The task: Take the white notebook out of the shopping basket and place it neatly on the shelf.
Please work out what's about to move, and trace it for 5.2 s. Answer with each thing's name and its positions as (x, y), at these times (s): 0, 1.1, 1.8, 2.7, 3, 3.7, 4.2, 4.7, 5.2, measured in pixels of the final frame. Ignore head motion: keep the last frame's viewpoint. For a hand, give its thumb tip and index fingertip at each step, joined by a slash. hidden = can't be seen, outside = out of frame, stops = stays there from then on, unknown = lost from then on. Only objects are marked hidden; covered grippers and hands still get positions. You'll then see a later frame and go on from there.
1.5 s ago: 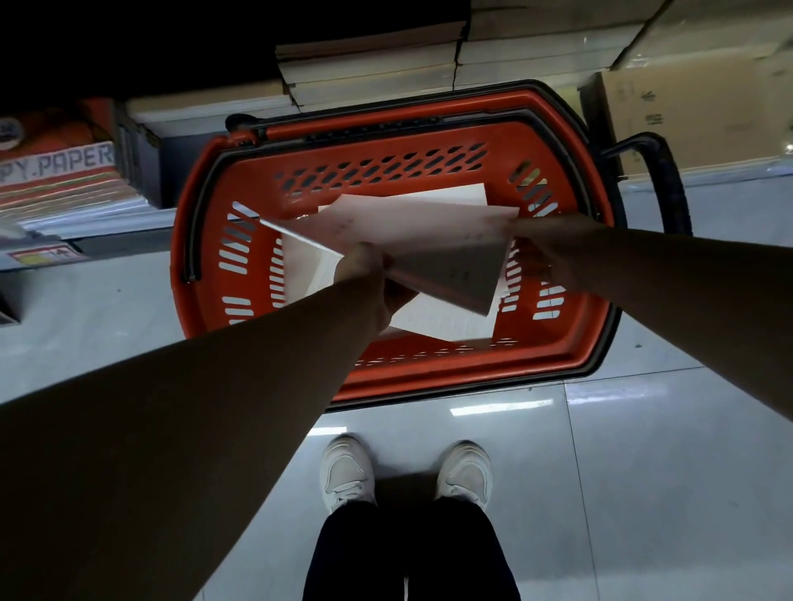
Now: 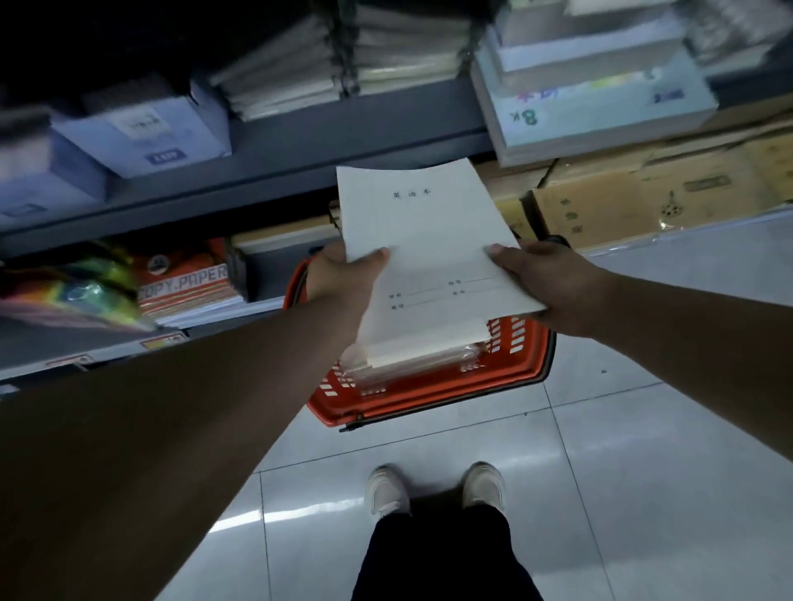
white notebook: (428, 254) hidden hidden outside outside outside outside outside outside

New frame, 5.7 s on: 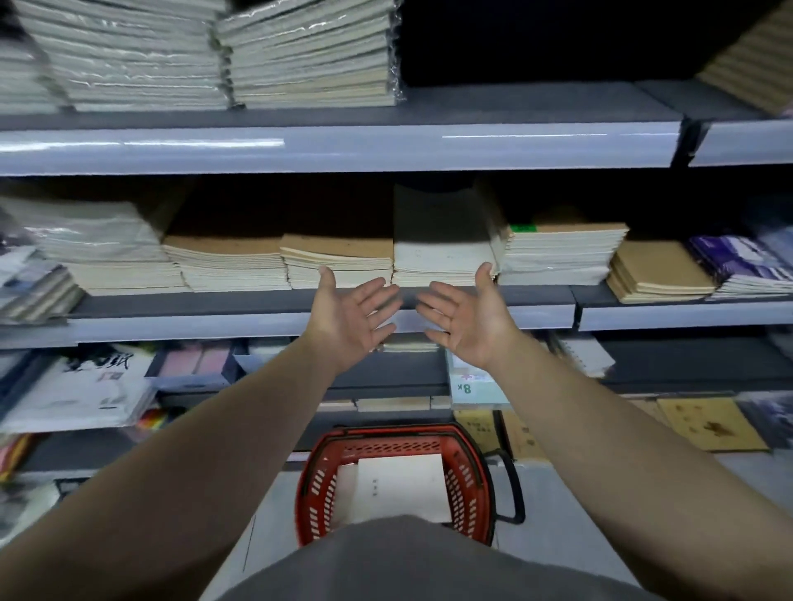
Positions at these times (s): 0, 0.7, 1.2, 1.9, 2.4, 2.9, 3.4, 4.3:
left hand: (325, 266)/(387, 282) (297, 398)/(350, 420) (344, 419)/(384, 444) (374, 487)/(399, 512) (373, 504)/(389, 530) (370, 504)/(390, 523) (375, 502)/(388, 513) (377, 506)/(378, 498)
right hand: (483, 263)/(425, 287) (438, 419)/(397, 439) (444, 426)/(407, 444) (442, 480)/(429, 495) (443, 492)/(446, 492) (438, 510)/(444, 510) (435, 502)/(437, 502) (430, 483)/(422, 497)

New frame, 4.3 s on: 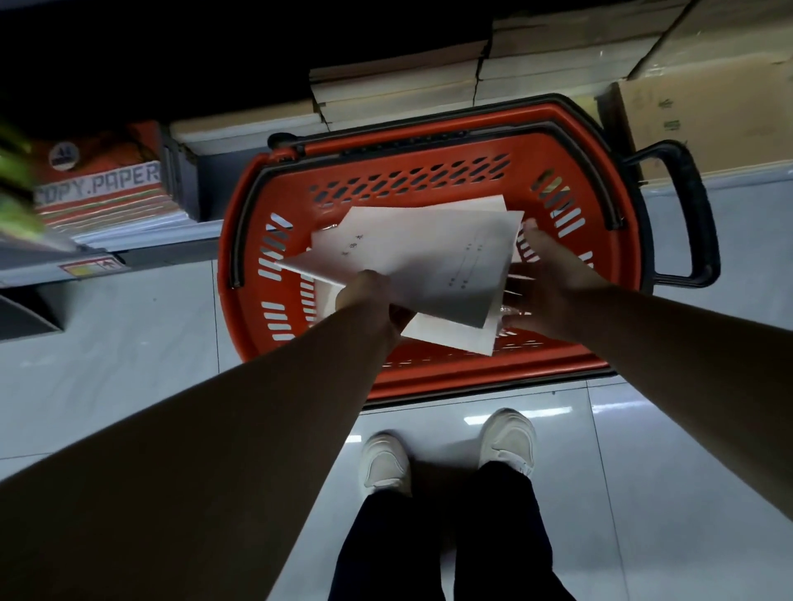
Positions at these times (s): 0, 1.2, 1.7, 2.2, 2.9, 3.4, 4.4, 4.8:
white notebook: (415, 260) (558, 86) hidden hidden hidden hidden hidden hidden
right hand: (514, 223)/(487, 256) (668, 138)/(692, 152) unknown

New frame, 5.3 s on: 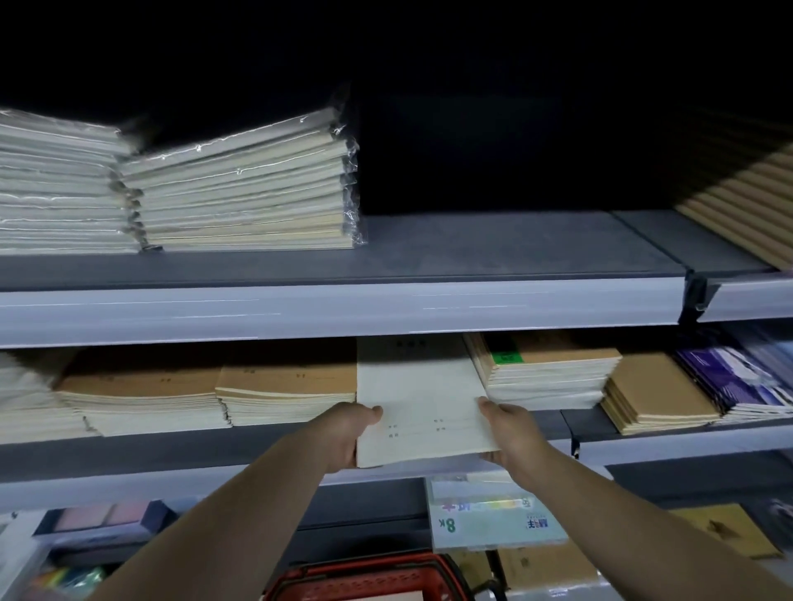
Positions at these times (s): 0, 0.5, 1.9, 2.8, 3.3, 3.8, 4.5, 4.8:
white notebook: (421, 395) (418, 386) (413, 355) stops
left hand: (382, 413)/(385, 420) (398, 416)/(396, 434) (345, 373)/(389, 401) (311, 536)/(369, 544) (335, 585)/outside outside outside outside
right hand: (477, 398)/(469, 411) (466, 394)/(461, 414) (470, 368)/(438, 399) (509, 527)/(471, 576) outside outside outside outside

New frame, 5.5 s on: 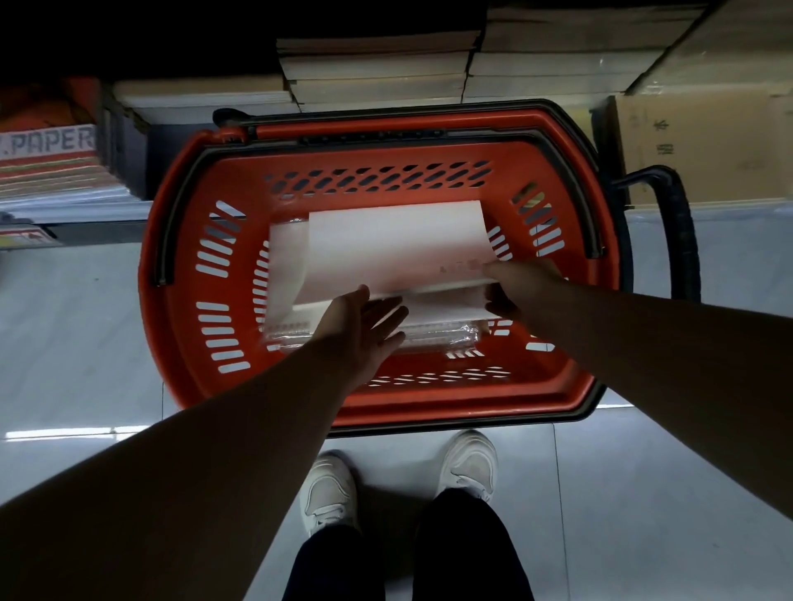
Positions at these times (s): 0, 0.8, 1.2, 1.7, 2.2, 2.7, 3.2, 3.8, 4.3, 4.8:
white notebook with barcode: (396, 250) (415, 281) (444, 283) (472, 254) hidden hidden hidden hidden hidden hidden
left hand: (368, 291)/(391, 298) (390, 307)/(392, 295) (392, 285)/(393, 292) (353, 173)/(368, 231) unknown
right hand: (475, 268)/(479, 276) (519, 257)/(506, 263) (539, 280)/(548, 276) (633, 304)/(614, 301) unknown

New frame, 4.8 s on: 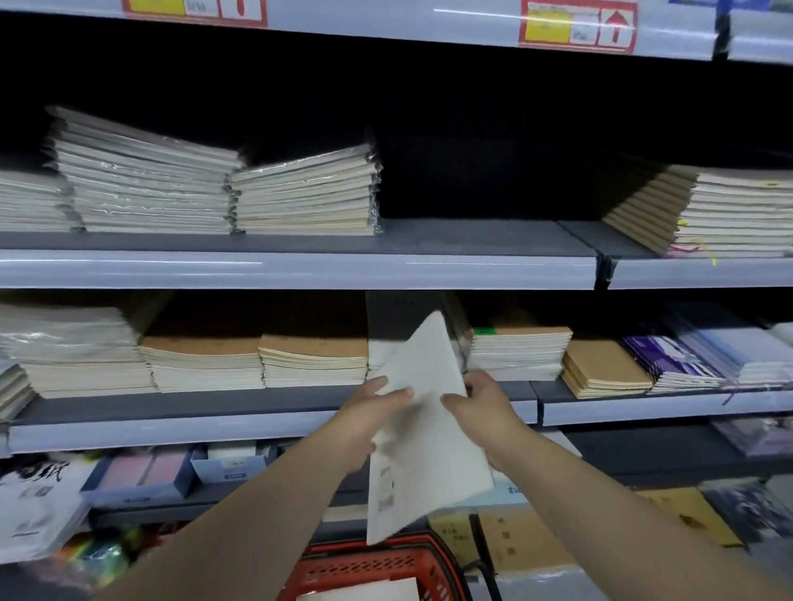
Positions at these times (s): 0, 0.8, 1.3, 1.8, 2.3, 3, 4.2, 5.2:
white notebook with barcode: (425, 434) (406, 423) (407, 413) (443, 398) (449, 395) (435, 380) hidden hidden
white notebook: hidden hidden (363, 432) (328, 430) (287, 411) (336, 404) (429, 402) (421, 360)
left hand: (415, 388)/(400, 384) (380, 355)/(401, 372) (335, 361)/(358, 388) (257, 372)/(271, 405) (237, 360)/(252, 389) (282, 333)/(312, 366) (377, 368)/(376, 369) (408, 381)/(406, 387)
right hand: (444, 391)/(445, 386) (365, 413)/(401, 362) (401, 410)/(383, 385) (469, 378)/(453, 358) (514, 361)/(494, 345) (385, 405)/(390, 363) (453, 376)/(447, 382) (458, 378)/(455, 387)

